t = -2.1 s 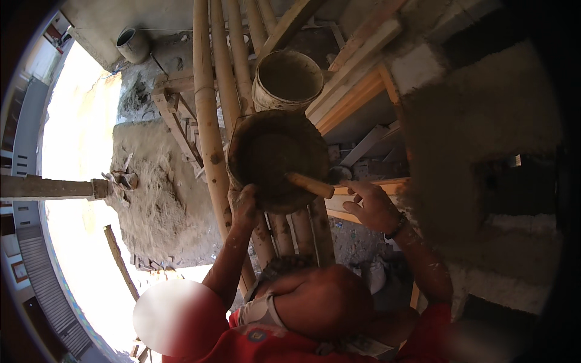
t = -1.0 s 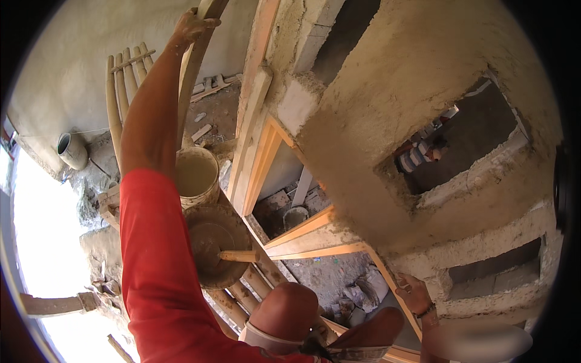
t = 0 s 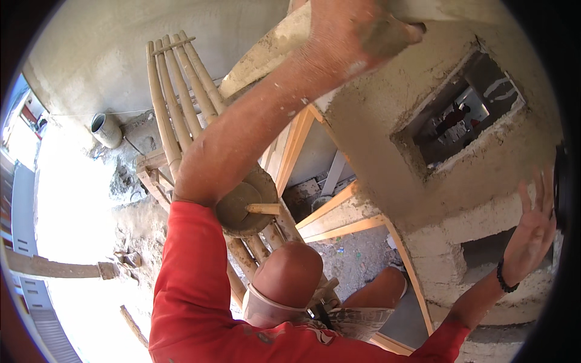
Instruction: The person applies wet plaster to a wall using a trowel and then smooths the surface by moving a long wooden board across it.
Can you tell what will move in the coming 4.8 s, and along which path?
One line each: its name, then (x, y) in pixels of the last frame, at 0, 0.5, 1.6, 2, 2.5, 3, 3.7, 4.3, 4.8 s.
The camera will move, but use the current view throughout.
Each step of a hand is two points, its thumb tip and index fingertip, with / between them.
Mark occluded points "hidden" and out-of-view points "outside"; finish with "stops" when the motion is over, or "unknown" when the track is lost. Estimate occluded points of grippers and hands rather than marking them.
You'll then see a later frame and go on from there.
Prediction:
long wooden screed board: (363, 14) (497, 182) (384, 258) (381, 240) (381, 216) (381, 225) (393, 185) (390, 213) (430, 166)
left hand: (412, 16)/outside (502, 239)/(529, 227) (367, 226)/(367, 222) (371, 215)/(366, 210) (370, 178)/(364, 176) (371, 193)/(365, 192) (379, 140)/(370, 144) (380, 177)/(375, 176) (427, 117)/(413, 121)

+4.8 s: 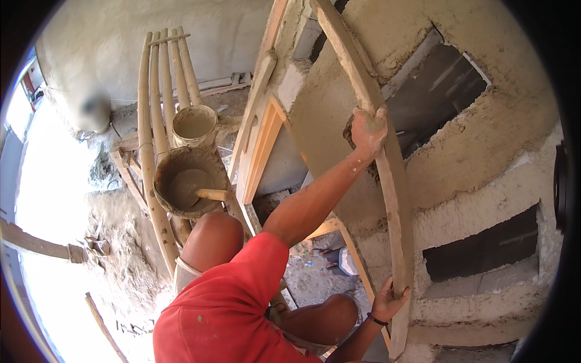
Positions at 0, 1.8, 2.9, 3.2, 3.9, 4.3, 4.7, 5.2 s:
long wooden screed board: (390, 168) hidden hidden (430, 212) (346, 241) (346, 251) (347, 242) (347, 221)
left hand: (381, 110)/(367, 115) (168, 155)/(202, 143) (187, 175)/(187, 173) (236, 160)/(283, 163) (315, 192)/(313, 193) (323, 206)/(316, 209) (332, 203)/(320, 204) (331, 185)/(318, 184)

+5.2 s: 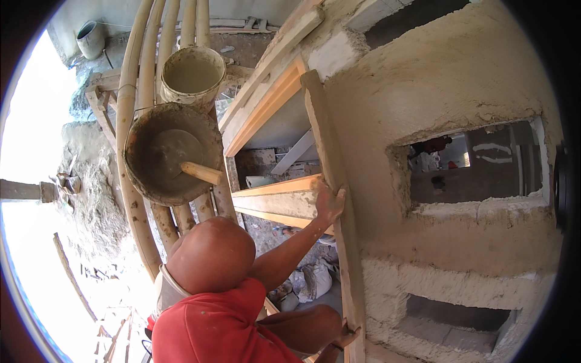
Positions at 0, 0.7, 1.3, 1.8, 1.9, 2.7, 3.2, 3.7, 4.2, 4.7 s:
long wooden screed board: (345, 227) (339, 212) (375, 193) (335, 228) (332, 222) (416, 186) (395, 230) (402, 263) (369, 259) (407, 241)
left hand: (342, 188)/(327, 181) (334, 176)/(317, 170) (380, 143)/(360, 132) (332, 188)/(319, 182) (333, 182)/(319, 175) (432, 107)/(406, 95) (401, 187)/(379, 153) (412, 189)/(402, 170) (376, 218)/(369, 191) (422, 211)/(410, 182)
right hand: (360, 327)/(356, 318) (357, 318)/(351, 311) (366, 312)/(359, 303) (348, 323)/(342, 313) (349, 321)/(344, 309) (388, 311)/(384, 300) (390, 312)/(389, 300) (368, 341)/(384, 346) (354, 338)/(372, 335) (377, 344)/(394, 341)

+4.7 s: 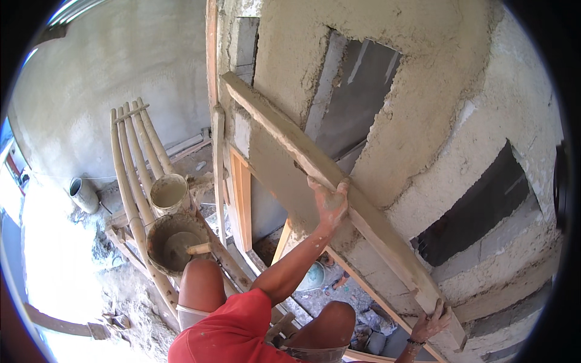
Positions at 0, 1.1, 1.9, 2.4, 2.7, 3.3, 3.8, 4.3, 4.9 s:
long wooden screed board: (361, 211) (400, 156) (453, 83) (434, 38) outside hidden hidden hidden hidden
left hand: (342, 181)/(319, 171) (373, 113)/(350, 105) (405, 21)/(383, 25) outside outside outside unknown
right hand: (430, 314)/(443, 301) (468, 293)/(483, 279) (523, 261)/(539, 240) unknown

